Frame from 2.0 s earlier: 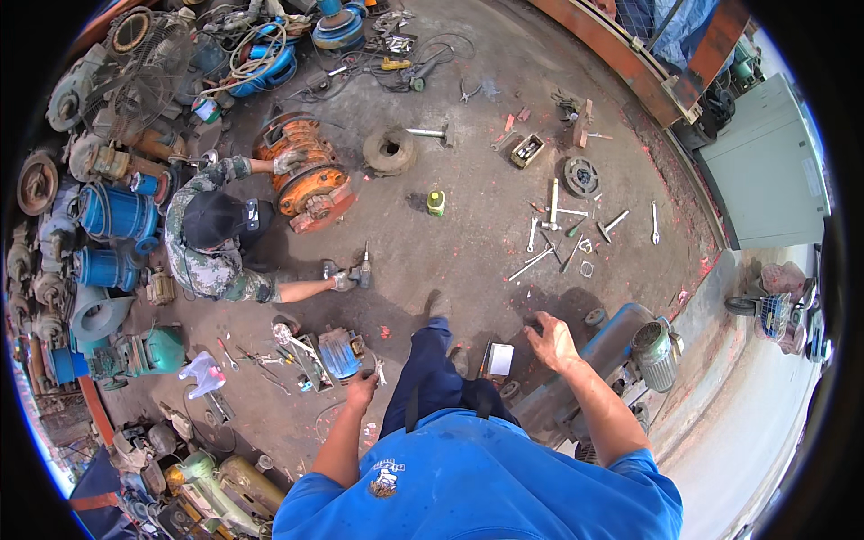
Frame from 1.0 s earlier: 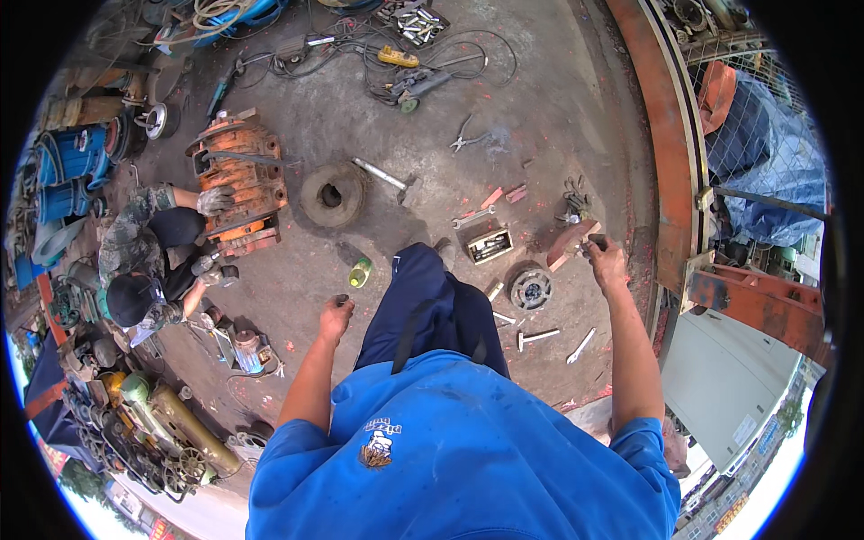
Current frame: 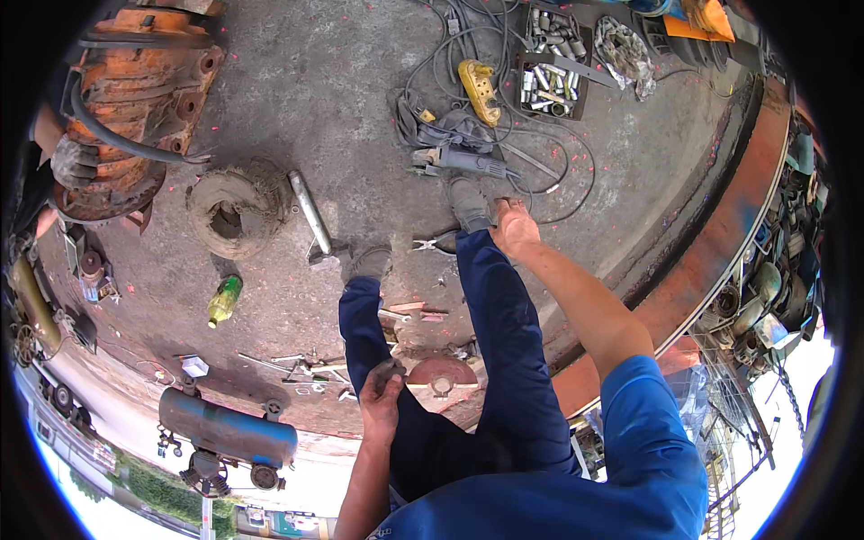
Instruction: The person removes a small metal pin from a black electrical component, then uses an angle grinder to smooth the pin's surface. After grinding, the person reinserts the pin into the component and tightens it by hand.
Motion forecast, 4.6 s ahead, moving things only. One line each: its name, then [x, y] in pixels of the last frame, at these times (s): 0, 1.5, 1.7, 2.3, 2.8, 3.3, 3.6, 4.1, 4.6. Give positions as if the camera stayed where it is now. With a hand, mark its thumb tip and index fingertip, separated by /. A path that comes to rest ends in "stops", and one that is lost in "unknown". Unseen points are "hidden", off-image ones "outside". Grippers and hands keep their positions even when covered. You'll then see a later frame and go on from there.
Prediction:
dark gray corded angle grinder: [459, 161] outside outside outside outside outside outside [315, 474] [231, 404]
left hand: [398, 374]/[393, 360] outside outside outside outside outside outside [295, 519]/[296, 513] [195, 454]/[204, 449]
right hand: [492, 226]/[499, 200] [582, 339]/[581, 320] [748, 255]/[738, 219] unknown

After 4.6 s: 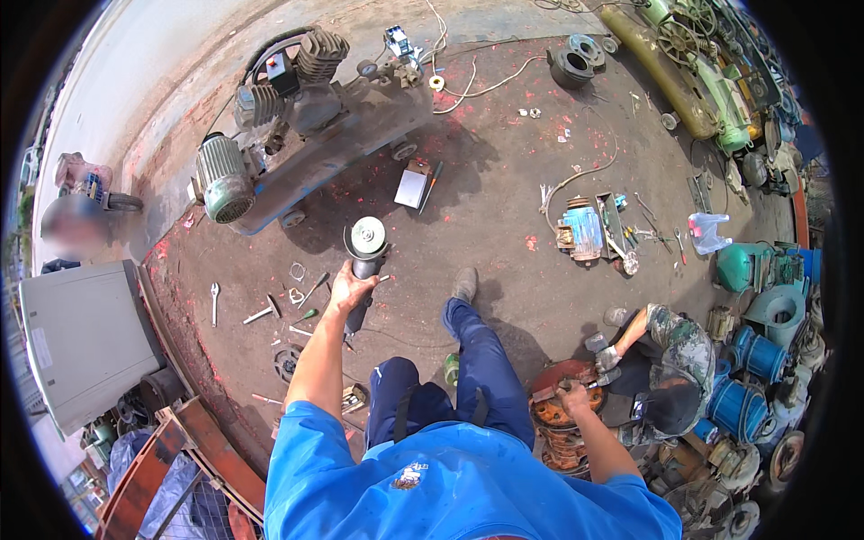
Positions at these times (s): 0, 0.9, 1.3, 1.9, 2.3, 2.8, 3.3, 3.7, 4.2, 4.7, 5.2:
dark gray corded angle grinder: [363, 267] [452, 95] [470, 37] [464, 8] [434, 6] [435, 27] [455, 32] [441, 30] [446, 34] [453, 45] [417, 42]
left hand: [383, 276]/[366, 259] [467, 95]/[449, 102] [482, 34]/[465, 44] outside [453, 4]/[428, 16] [423, 71]/[420, 73] [423, 85]/[418, 78] [409, 87]/[402, 83] [389, 107]/[390, 98] [403, 138]/[402, 134] [433, 48]/[420, 67]
right hand: [560, 390]/[564, 383] [550, 82]/[547, 82] [500, 30]/[493, 35] outside/[448, 4] [426, 1]/[426, 10] [417, 18]/[420, 27] [425, 23]/[429, 33] [410, 25]/[413, 36] [419, 23]/[425, 33] [428, 41]/[435, 46] [399, 37]/[401, 43]

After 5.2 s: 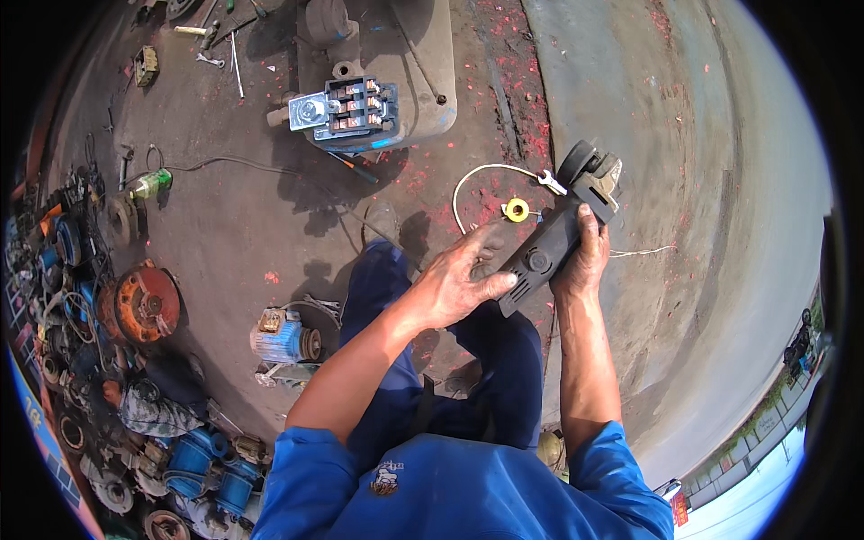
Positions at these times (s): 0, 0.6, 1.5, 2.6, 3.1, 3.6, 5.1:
dark gray corded angle grinder: [558, 236] [557, 182] [564, 190] [539, 198] [532, 191] stops
thin metal tube with pin fitting: [440, 99] [440, 99] [440, 99] [466, 90] [470, 92] [476, 87] [489, 79]
left hand: [506, 275]/[488, 217] [505, 245]/[520, 184] [526, 261]/[524, 199] [444, 103]/[457, 89] [449, 94]/[466, 79] [448, 105]/[472, 81] [458, 111]/[463, 90]
right hand: [586, 207]/[577, 199] [577, 156]/[571, 144] [573, 163]/[576, 149] [515, 213]/[559, 160] [504, 205]/[549, 153] [502, 212]/[551, 153] [499, 209]/[555, 145]

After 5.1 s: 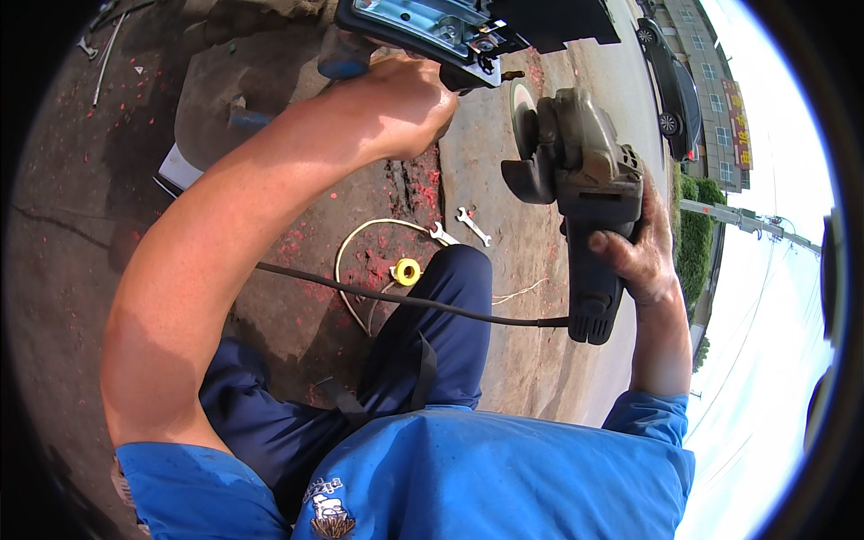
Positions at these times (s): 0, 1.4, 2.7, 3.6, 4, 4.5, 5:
thin metal tube with pin fitting: [508, 76] [506, 77] [488, 80] [461, 75] [465, 75] [471, 78] [466, 83]
left hand: [433, 114]/[437, 91] [430, 114]/[437, 92] [424, 115]/[450, 84] [423, 104]/[445, 59] [412, 106]/[442, 70] [413, 113]/[451, 73] [416, 111]/[459, 74]

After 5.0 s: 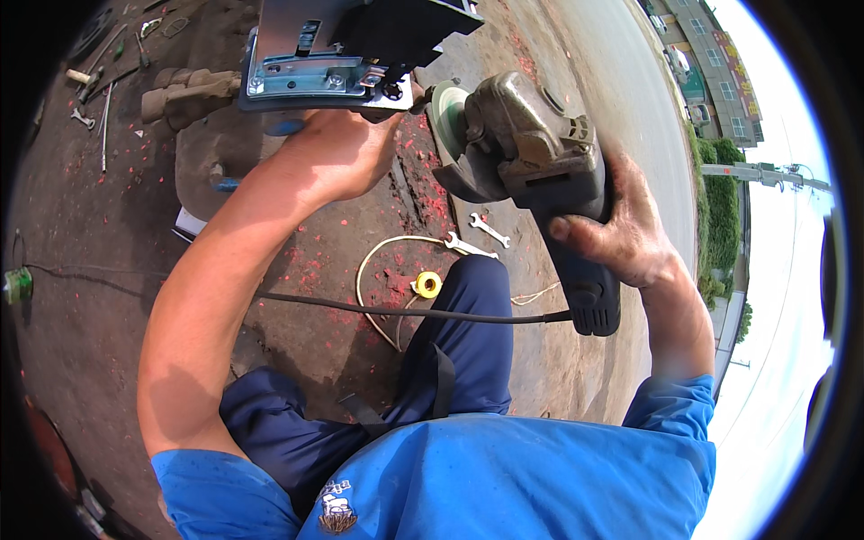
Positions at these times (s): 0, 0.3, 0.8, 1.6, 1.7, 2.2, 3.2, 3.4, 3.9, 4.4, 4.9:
dark gray corded angle grinder: [556, 189] [556, 190] [554, 189] [556, 189] [561, 185] [563, 189] [574, 178] [558, 181] stops
left hand: [382, 136]/[414, 90] [382, 132]/[418, 88] [380, 130]/[418, 88] [378, 130]/[418, 85] [379, 128]/[413, 81] [376, 138]/[410, 89] [379, 128]/[423, 84] [374, 134]/[414, 90] [368, 134]/[407, 89] [368, 135]/[406, 89] [371, 134]/[396, 91]
right hand: [553, 223]/[556, 135] [551, 221]/[559, 134] [549, 221]/[561, 140] [550, 215]/[560, 138] [554, 207]/[561, 136] [557, 213]/[563, 139] [560, 200]/[568, 131] [551, 202]/[562, 133] stops

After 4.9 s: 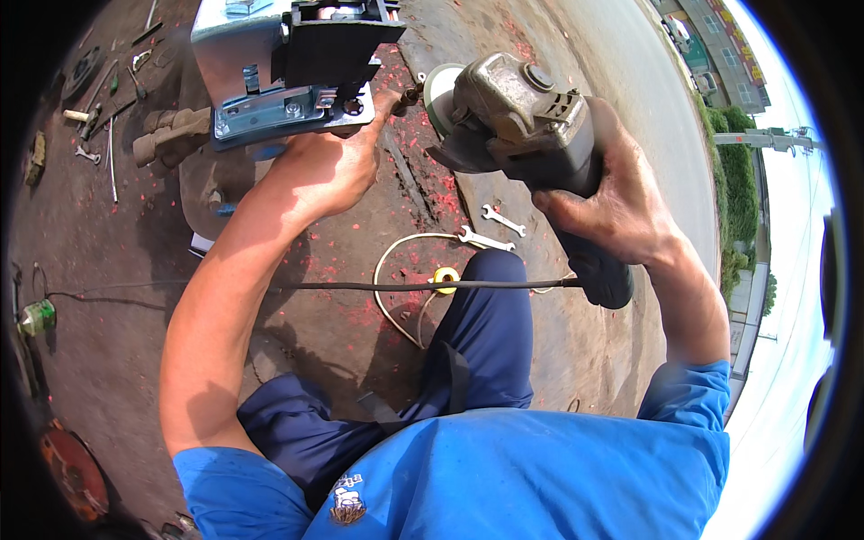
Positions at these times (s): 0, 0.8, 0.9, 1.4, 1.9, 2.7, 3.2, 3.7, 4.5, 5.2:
dark gray corded angle grinder: [551, 165] [546, 159] [548, 159] [574, 196] [574, 254] [577, 269] [575, 276] [574, 280] [577, 276] [590, 155]
thin metal tube with pin fitting: [409, 96] [406, 100] [407, 97] [397, 96] [363, 92] [383, 93] [384, 99] [377, 91] [381, 97] [416, 105]
left hand: [361, 143]/[380, 97] [358, 145]/[379, 97] [359, 144]/[380, 97] [375, 135]/[374, 99] [379, 117]/[358, 88] [394, 122]/[355, 60] [366, 82]/[361, 88] [364, 81]/[366, 78] [392, 127]/[368, 88] [390, 127]/[396, 106]
right hand: [540, 194]/[554, 115] [541, 187]/[549, 115] [541, 187]/[549, 116] [574, 185]/[568, 152] [591, 235]/[563, 220] [593, 259]/[568, 235] [588, 273]/[568, 239] [584, 278]/[567, 243] [583, 273]/[571, 235] [582, 192]/[588, 88]

